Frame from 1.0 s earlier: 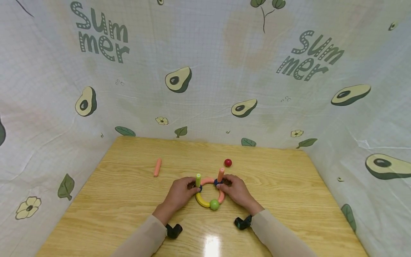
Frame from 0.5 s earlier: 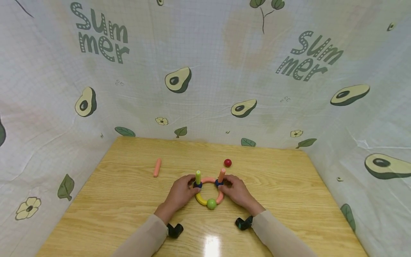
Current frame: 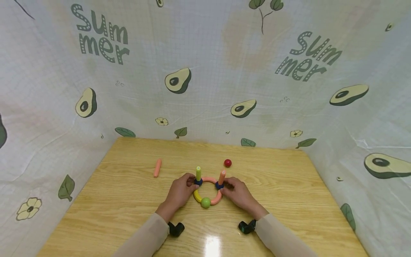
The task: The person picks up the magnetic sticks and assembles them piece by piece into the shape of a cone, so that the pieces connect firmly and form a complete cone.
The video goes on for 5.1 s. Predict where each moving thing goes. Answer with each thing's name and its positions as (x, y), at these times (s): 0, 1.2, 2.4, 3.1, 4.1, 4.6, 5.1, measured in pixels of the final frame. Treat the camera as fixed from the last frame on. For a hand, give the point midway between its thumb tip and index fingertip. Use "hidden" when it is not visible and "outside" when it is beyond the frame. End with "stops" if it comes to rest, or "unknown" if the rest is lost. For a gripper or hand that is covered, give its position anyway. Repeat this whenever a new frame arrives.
left hand: (198, 184) (199, 198) (198, 195) (198, 194) (162, 165) (158, 168) (159, 170)
right hand: (221, 187) (221, 195) (219, 199) stops

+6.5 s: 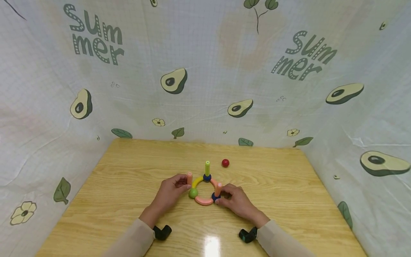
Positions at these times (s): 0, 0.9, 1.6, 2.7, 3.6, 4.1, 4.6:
red magnetic ball: (225, 163) (225, 163) (225, 163) (225, 163) (227, 159) (225, 158) (216, 155)
left hand: (190, 184) (196, 192) stops
right hand: (216, 200) (216, 200) (218, 199) (228, 161) (227, 160) (224, 159) (216, 156)

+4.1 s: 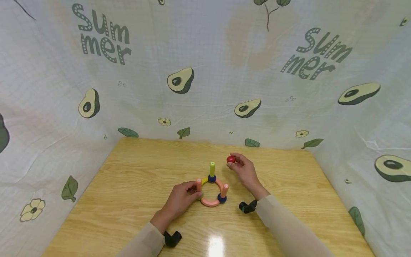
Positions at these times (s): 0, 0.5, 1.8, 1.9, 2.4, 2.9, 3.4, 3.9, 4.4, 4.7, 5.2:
red magnetic ball: (231, 159) (222, 156) (212, 161) (213, 161) (212, 161) (212, 161) (214, 161) (214, 165) (212, 169) stops
left hand: (202, 192) (202, 190) (203, 191) (203, 191) (203, 191) (202, 190) (202, 187) (206, 186) stops
right hand: (230, 160) (222, 157) (211, 163) (211, 162) (211, 163) (212, 162) (213, 163) (213, 167) (212, 172) stops

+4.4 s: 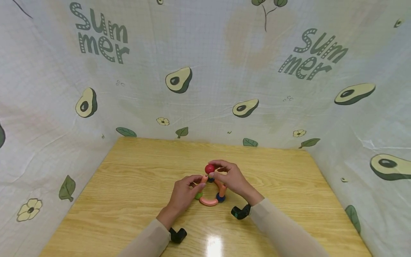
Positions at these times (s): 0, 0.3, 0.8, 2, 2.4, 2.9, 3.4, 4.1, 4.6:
left hand: (206, 183) (206, 183) (206, 183) (206, 182) (206, 182) (208, 174) (213, 172) (214, 174) (204, 189)
right hand: (210, 171) (209, 173) (209, 174) (222, 171) (226, 187) (221, 189) (217, 186) (215, 185) (217, 192)

